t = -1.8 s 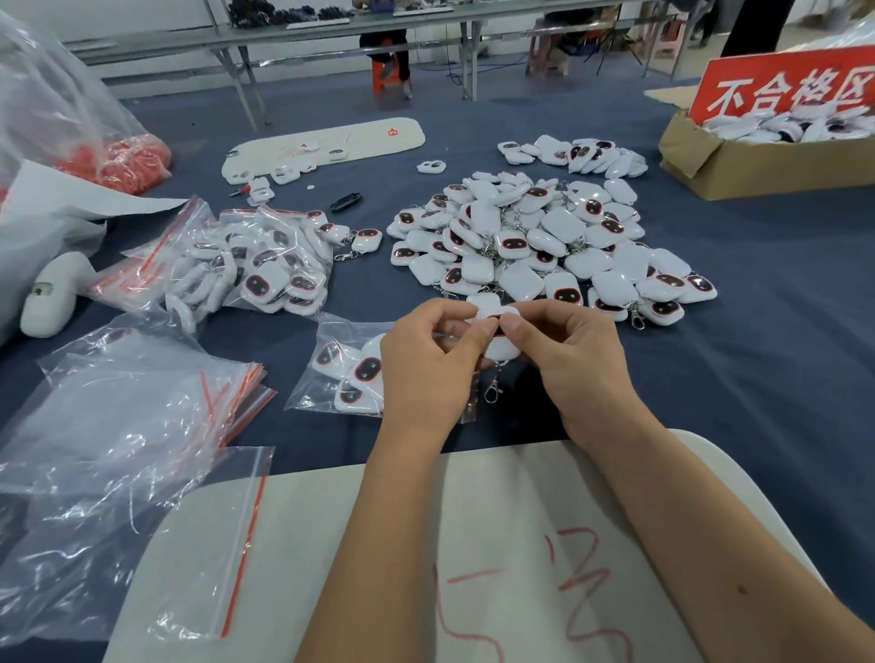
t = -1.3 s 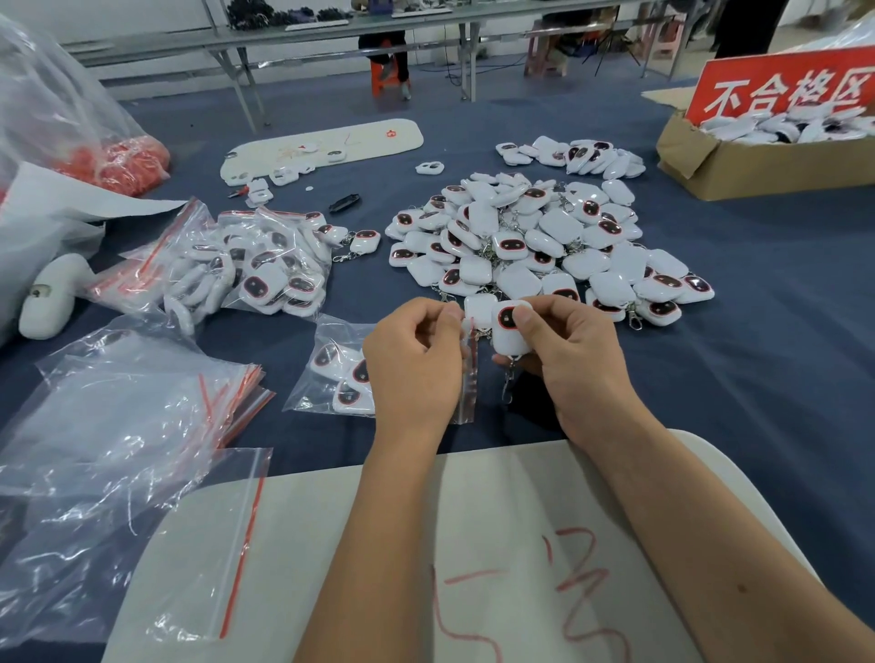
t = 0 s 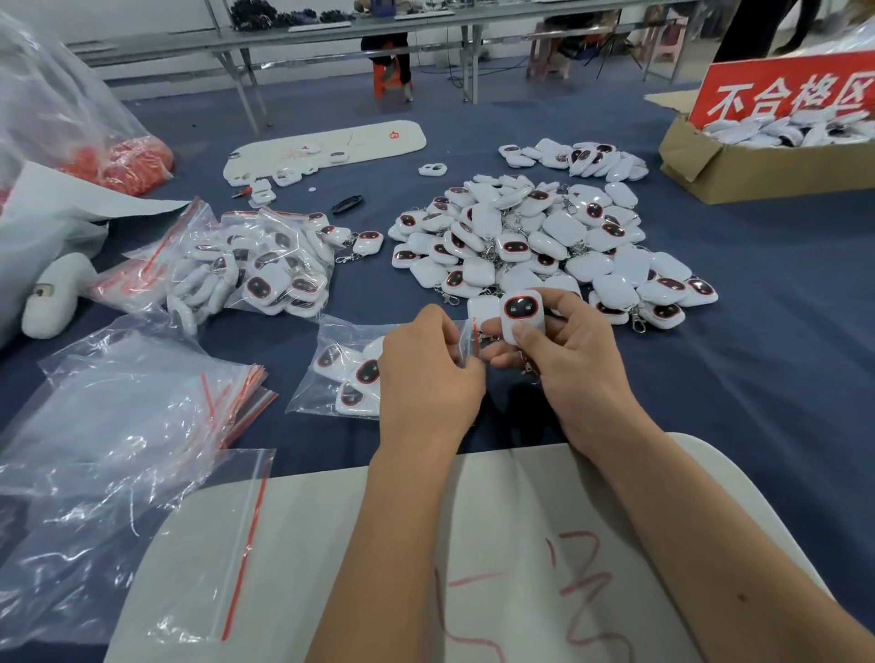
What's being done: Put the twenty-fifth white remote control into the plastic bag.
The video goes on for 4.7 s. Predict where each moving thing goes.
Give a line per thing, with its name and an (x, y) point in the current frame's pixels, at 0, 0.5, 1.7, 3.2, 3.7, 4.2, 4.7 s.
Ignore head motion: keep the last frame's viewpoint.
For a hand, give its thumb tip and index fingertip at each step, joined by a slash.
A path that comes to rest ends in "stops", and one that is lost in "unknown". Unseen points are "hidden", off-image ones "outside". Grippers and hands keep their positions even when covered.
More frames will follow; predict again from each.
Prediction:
white keychain remote control: (522, 316) (484, 351) hidden hidden hidden hidden hidden
white keychain remote control: (484, 310) (484, 310) hidden (495, 335) (501, 336) (499, 322) (513, 317)
left hand: (466, 352)/(456, 346) (458, 325)/(465, 324) (510, 310)/(502, 337) (483, 319)/(490, 316) (490, 321)/(498, 312) (478, 308)/(486, 306) (472, 345)/(447, 331)
right hand: (518, 317)/(516, 301) (486, 337)/(492, 337) (502, 345)/(506, 348) (502, 312)/(495, 324) (511, 313)/(500, 328) (500, 327)/(494, 320) (514, 317)/(506, 318)

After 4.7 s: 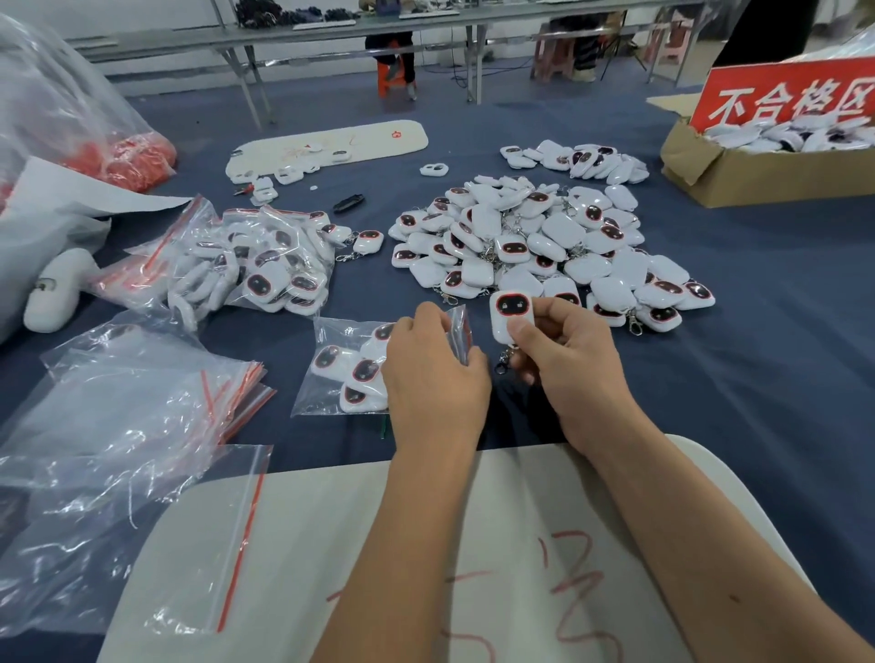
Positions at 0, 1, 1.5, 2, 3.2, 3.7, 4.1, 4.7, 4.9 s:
white keychain remote control: (561, 290) (561, 290) (561, 290) (540, 313) (488, 337) (483, 336) (495, 334) (530, 313) (521, 319)
clear zip bag of remotes: (377, 365) (359, 370) (359, 369) (383, 365) (365, 369) stops
left hand: (470, 345)/(446, 331) (449, 314)/(458, 325) (457, 312)/(460, 320) (497, 360)/(501, 366) (481, 322)/(478, 326) (472, 321)/(472, 324) (486, 322)/(486, 321) (454, 322)/(455, 323) (467, 335)/(434, 334)
right hand: (512, 317)/(504, 319) (486, 333)/(457, 326) (470, 314)/(443, 377) (521, 344)/(535, 300) (508, 325)/(489, 310) (496, 322)/(480, 330) (500, 319)/(492, 331) (539, 295)/(515, 306) (521, 316)/(508, 310)

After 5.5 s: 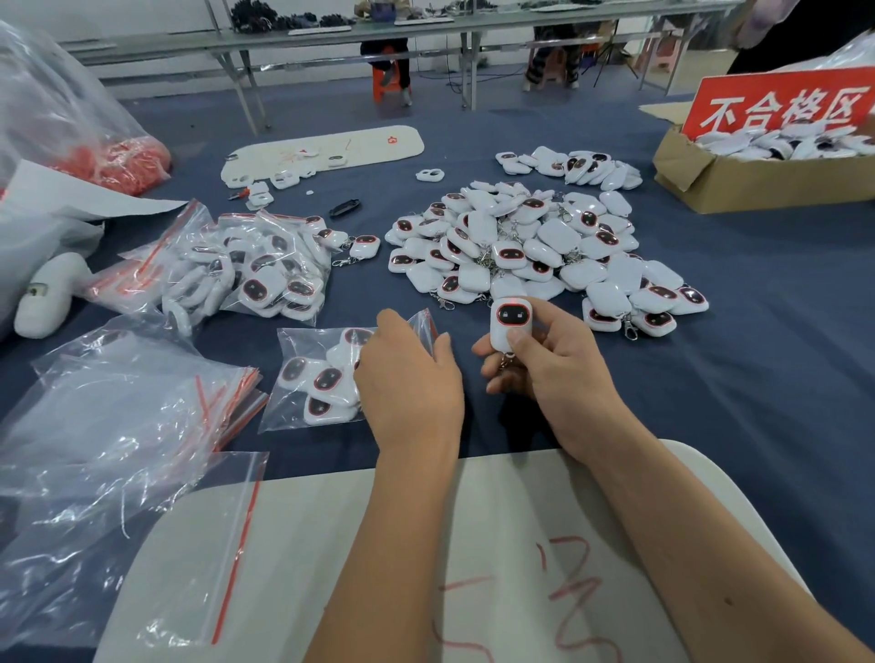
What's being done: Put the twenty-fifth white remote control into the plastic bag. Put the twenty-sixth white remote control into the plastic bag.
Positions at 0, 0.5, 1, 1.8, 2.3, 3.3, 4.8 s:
white keychain remote control: (510, 324) (491, 330) (478, 337) hidden hidden hidden hidden
white keychain remote control: (507, 287) (507, 287) (507, 287) (507, 287) (507, 287) (498, 348) (493, 340)
clear zip bag of remotes: (344, 375) (340, 376) (362, 373) (384, 370) (377, 376) (361, 383) (361, 383)
left hand: (433, 327)/(409, 339) (427, 310)/(422, 319) (462, 316)/(463, 314) (491, 323)/(497, 325) (473, 349)/(482, 337) (482, 333)/(488, 324) (481, 329)/(486, 326)
right hand: (509, 321)/(492, 318) (497, 327)/(497, 319) (479, 350)/(471, 327) (521, 348)/(489, 343) (502, 344)/(488, 290) (506, 327)/(506, 320) (504, 331)/(491, 332)

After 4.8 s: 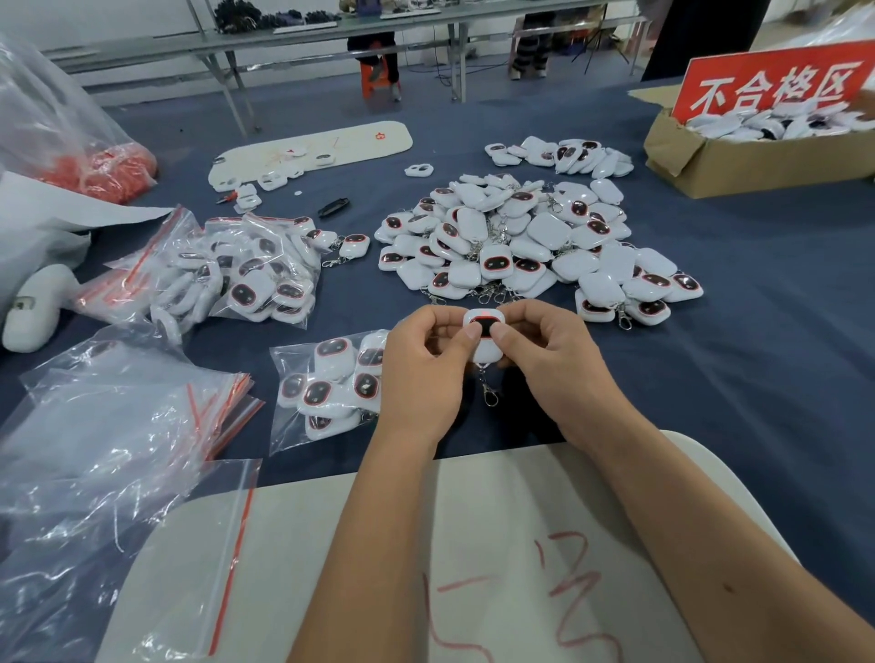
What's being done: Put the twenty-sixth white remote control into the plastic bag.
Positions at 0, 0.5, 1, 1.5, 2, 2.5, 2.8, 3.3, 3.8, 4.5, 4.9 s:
white keychain remote control: (484, 336) (478, 317) (494, 312) (477, 326) hidden hidden hidden hidden hidden hidden hidden
white keychain remote control: (602, 288) (602, 288) (602, 288) (602, 288) (602, 288) (602, 288) (602, 288) (566, 312) (494, 335) (484, 327) (480, 333)
clear zip bag of remotes: (353, 385) (353, 385) (337, 387) (333, 384) (363, 385) (402, 377) (391, 381) (388, 379) (360, 381) stops
left hand: (472, 325)/(477, 322) (464, 310)/(464, 308) (460, 321)/(417, 319) (405, 338)/(413, 346) (457, 330)/(461, 338) (326, 324)/(346, 316) (393, 293)/(406, 300) (510, 353)/(520, 363) (481, 335)/(477, 330) (465, 320)/(469, 311) (465, 318)/(474, 310)
right hand: (495, 326)/(482, 328) (480, 340)/(470, 319) (494, 335)/(491, 321) (483, 334)/(488, 311) (477, 334)/(456, 335) (465, 344)/(456, 364) (462, 343)/(457, 365) (555, 342)/(551, 291) (511, 322)/(507, 299) (488, 339)/(483, 321) (489, 328)/(476, 322)

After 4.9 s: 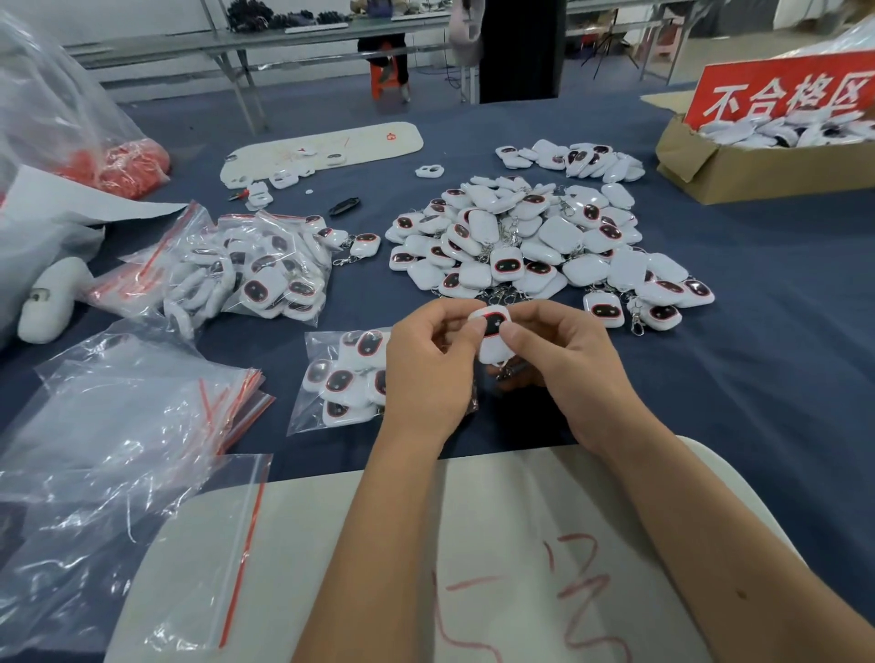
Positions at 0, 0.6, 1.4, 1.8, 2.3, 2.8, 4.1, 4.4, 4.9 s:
white keychain remote control: (492, 334) (501, 335) (492, 327) (477, 351) hidden hidden hidden hidden hidden
clear zip bag of remotes: (369, 379) (369, 379) (352, 379) (335, 383) (350, 379) (345, 380) (494, 360) (504, 409) (506, 413)
left hand: (477, 319)/(486, 310) (487, 324)/(497, 310) (450, 345)/(425, 325) (420, 338)/(422, 343) (448, 312)/(449, 324) (445, 301)/(441, 323) (517, 382)/(515, 348) (481, 319)/(494, 362) (470, 336)/(471, 330)
right hand: (500, 328)/(488, 322) (506, 323)/(498, 328) (499, 326)/(504, 315) (495, 328)/(487, 337) (465, 383)/(434, 384) (447, 390)/(433, 391) (512, 302)/(504, 332) (524, 307)/(518, 335) (528, 303)/(522, 324)

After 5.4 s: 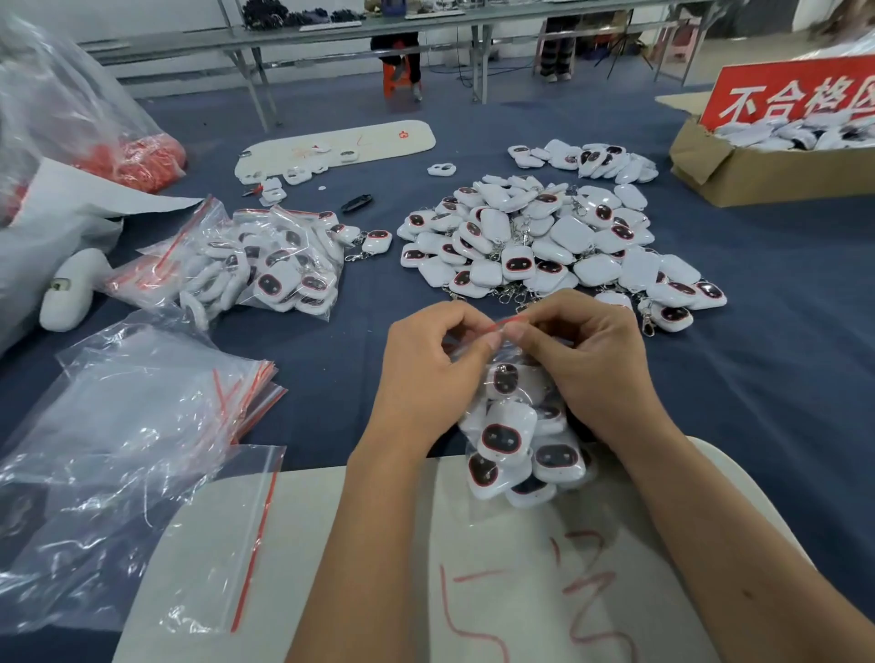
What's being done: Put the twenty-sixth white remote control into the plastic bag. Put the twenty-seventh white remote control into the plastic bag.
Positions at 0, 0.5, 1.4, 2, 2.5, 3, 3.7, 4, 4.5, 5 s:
clear zip bag of remotes: (520, 421) (518, 423) (521, 411) (524, 401) (504, 324) (263, 228) (224, 275) stops
empty clear zip bag: (195, 536) (195, 536) (195, 536) (195, 536) (195, 536) (210, 540) (230, 546) (375, 379) (424, 325) (416, 337)
left hand: (493, 339)/(497, 342) (489, 336)/(492, 348) (461, 335)/(466, 338) (455, 321)/(467, 332) (509, 363)/(479, 326) (303, 234)/(262, 222) (212, 237)/(222, 249) (372, 245)/(379, 278) (488, 352)/(487, 371) (496, 346)/(484, 356)
right hand: (507, 326)/(512, 325) (514, 326)/(514, 331) (531, 312)/(531, 324) (546, 306)/(556, 319) (536, 291)/(515, 299) (312, 229)/(335, 220) (254, 486)/(300, 472) (423, 353)/(435, 339) (499, 313)/(532, 296) (501, 333)/(516, 306)

